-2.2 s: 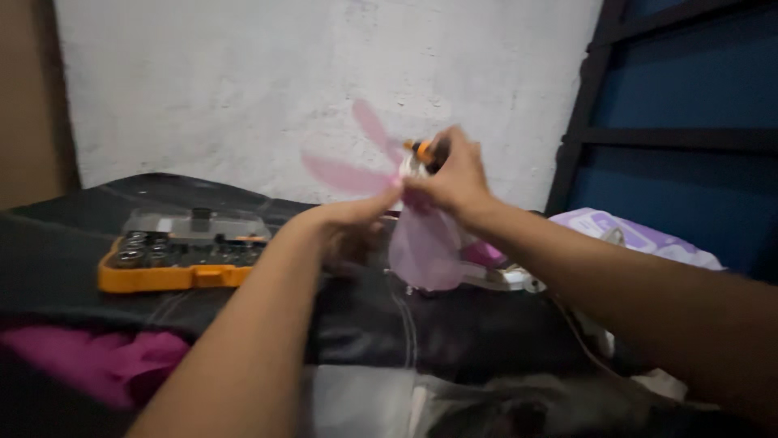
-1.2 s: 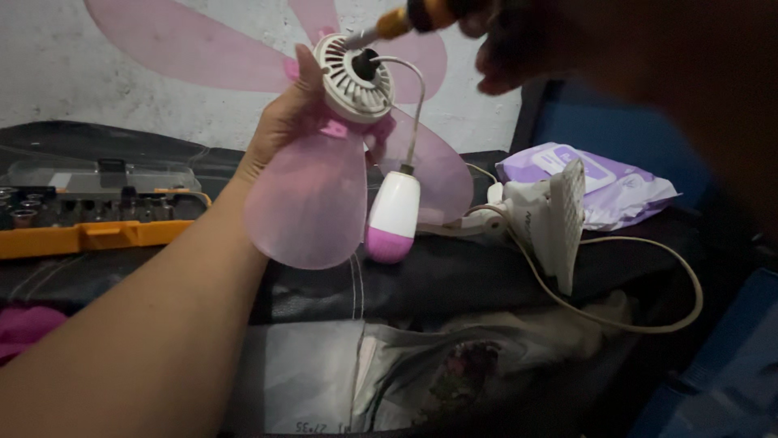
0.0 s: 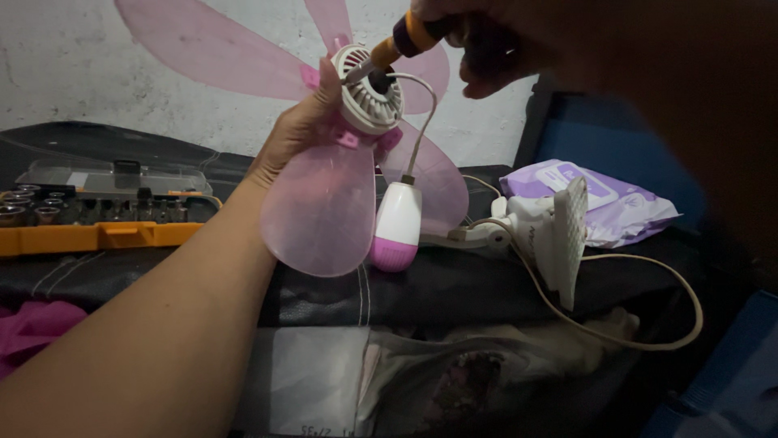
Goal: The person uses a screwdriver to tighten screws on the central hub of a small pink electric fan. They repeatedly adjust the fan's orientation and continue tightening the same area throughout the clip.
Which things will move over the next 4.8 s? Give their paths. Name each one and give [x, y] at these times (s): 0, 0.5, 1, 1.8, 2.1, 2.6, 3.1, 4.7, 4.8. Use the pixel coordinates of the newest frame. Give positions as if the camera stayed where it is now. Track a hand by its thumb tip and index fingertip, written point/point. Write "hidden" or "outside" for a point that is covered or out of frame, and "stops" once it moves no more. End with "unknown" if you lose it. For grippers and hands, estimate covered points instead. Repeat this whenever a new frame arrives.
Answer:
small pink electric fan: [367, 103] [363, 100] [364, 100] [358, 99] stops
orange and black T-handle screwdriver: [415, 33] [413, 28] [412, 24] [403, 13] [403, 13] outside [395, 13] [390, 6] outside

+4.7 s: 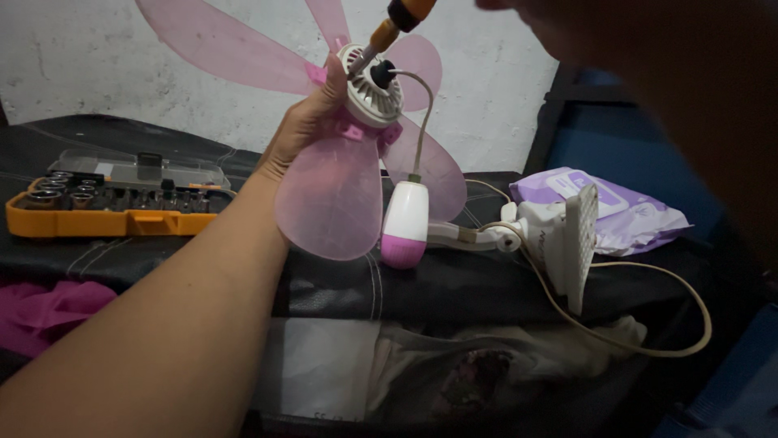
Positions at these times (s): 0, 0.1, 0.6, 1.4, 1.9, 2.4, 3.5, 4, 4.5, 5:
small pink electric fan: [370, 100] [371, 97] [383, 93] [392, 98] [406, 111] [401, 119] [399, 116] [408, 118] [410, 119] [394, 76]
orange and black T-handle screwdriver: [410, 10] [407, 3] [442, 13] [459, 35] [449, 43] [444, 53] [529, 27] [502, 38] [493, 45] [484, 24]
left hand: [332, 61]/[381, 84] [330, 62]/[380, 87] [352, 60]/[394, 65] [370, 76]/[389, 123] [377, 77]/[415, 81] [368, 84]/[399, 90] [364, 84]/[397, 92] [388, 86]/[411, 83] [388, 92]/[401, 81] [378, 57]/[362, 32]
right hand: [448, 23]/[439, 23] [452, 21]/[440, 22] [494, 21]/outside [502, 53]/[462, 14] [517, 44]/[449, 18] [502, 48]/[453, 24] outside [521, 1]/outside [511, 9]/outside outside

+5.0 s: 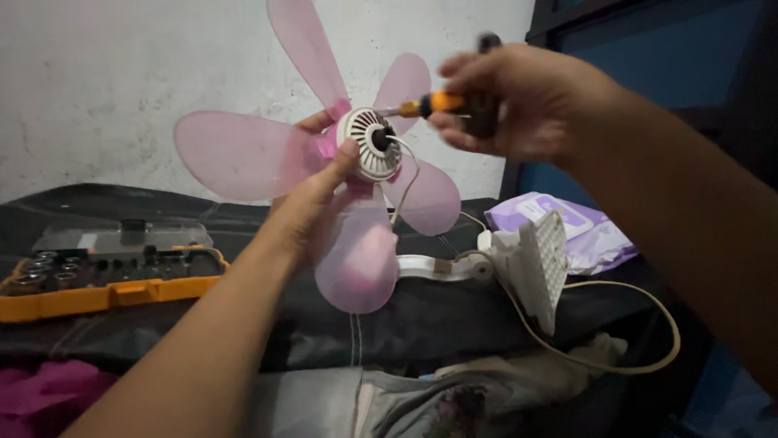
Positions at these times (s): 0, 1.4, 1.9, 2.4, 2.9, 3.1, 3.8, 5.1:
small pink electric fan: [367, 151] [374, 165] [384, 176] [370, 177] [367, 176] [368, 173] [367, 177] [363, 178]
orange and black T-handle screwdriver: [442, 103] [399, 72] [470, 29] [442, 127] [419, 147] [419, 134] [401, 139] [393, 136]
left hand: [351, 140]/[335, 114] [265, 81]/[224, 55] [368, 138]/[346, 149] [334, 171]/[324, 151] [330, 164]/[323, 149] [328, 161]/[321, 149] [327, 165]/[323, 159] [325, 171]/[320, 159]
right hand: [452, 79]/[452, 64] [366, 82]/[383, 58] [442, 59]/[448, 38] [444, 123]/[442, 91] [419, 134]/[431, 121] [416, 125]/[431, 114] [408, 124]/[406, 141] [403, 117]/[401, 139]

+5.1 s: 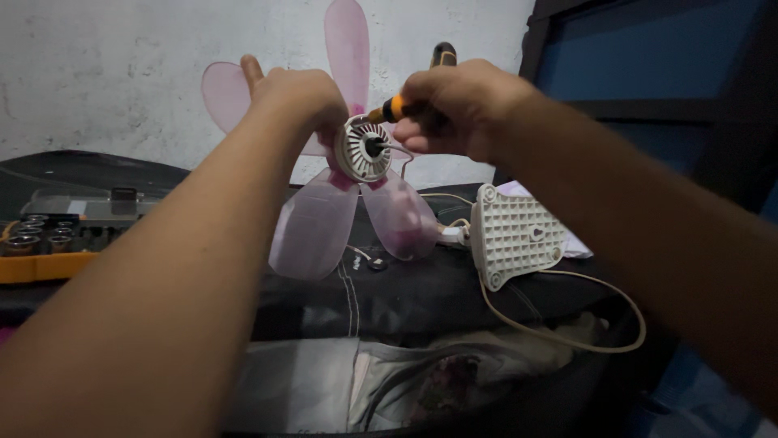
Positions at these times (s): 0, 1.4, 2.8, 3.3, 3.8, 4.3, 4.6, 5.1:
small pink electric fan: [363, 151] [361, 157] [360, 164] [370, 206] [346, 209] [349, 148] [352, 149] [355, 154]
orange and black T-handle screwdriver: [397, 107] [395, 115] [396, 102] [384, 139] [432, 137] [442, 124] [410, 130] [382, 114]
left hand: [325, 142]/[321, 128] [331, 159]/[320, 133] [376, 131]/[369, 116] [371, 168]/[365, 154] [337, 208]/[295, 168] [357, 187]/[332, 128] [372, 187]/[322, 112] [374, 192]/[322, 116]
right hand: [408, 87]/[404, 111] [432, 133]/[394, 140] [405, 74]/[397, 98] [388, 124]/[382, 148] [447, 124]/[434, 126] [459, 118]/[446, 112] [426, 126]/[412, 116] [400, 100]/[386, 96]

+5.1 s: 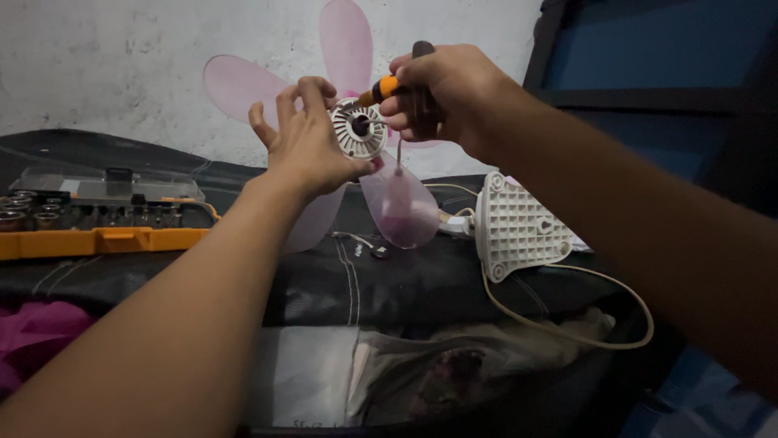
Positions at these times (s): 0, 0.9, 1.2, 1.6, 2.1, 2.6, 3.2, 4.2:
orange and black T-handle screwdriver: [388, 88] [372, 73] [367, 69] [374, 83] [383, 75] [379, 88] [399, 95] [383, 76]
left hand: [378, 172]/[325, 91] [377, 169]/[323, 96] [381, 169]/[328, 97] [376, 170]/[342, 88] [377, 172]/[355, 97] [376, 177]/[352, 97] [376, 171]/[339, 85] [377, 167]/[323, 84]
right hand: [408, 72]/[393, 69] [377, 55]/[379, 72] [367, 64]/[367, 65] [396, 100]/[383, 103] [389, 31]/[384, 73] [416, 90]/[371, 93] [414, 81]/[415, 104] [385, 59]/[389, 77]

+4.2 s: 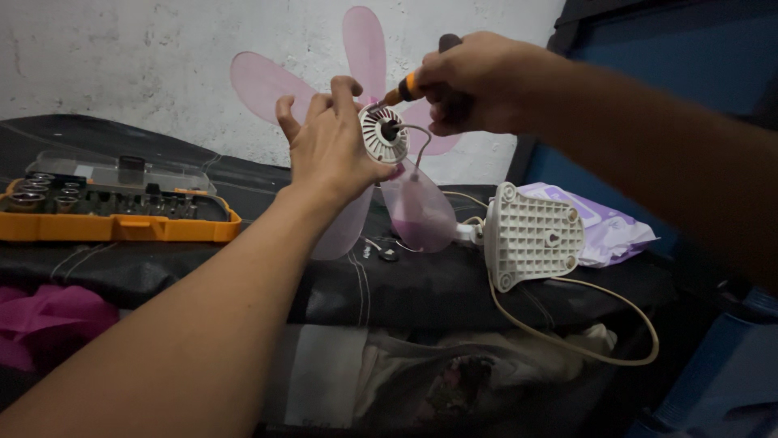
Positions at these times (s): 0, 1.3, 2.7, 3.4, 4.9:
orange and black T-handle screwdriver: [413, 85] [405, 84] [409, 93] [422, 105] [412, 90]
left hand: [399, 175]/[351, 89] [401, 184]/[374, 96] [400, 186]/[389, 109] [403, 180]/[374, 89] [403, 178]/[369, 96]
right hand: [416, 68]/[418, 86] [412, 94]/[398, 82] [426, 59]/[454, 43] [452, 125]/[423, 121] [417, 78]/[410, 92]

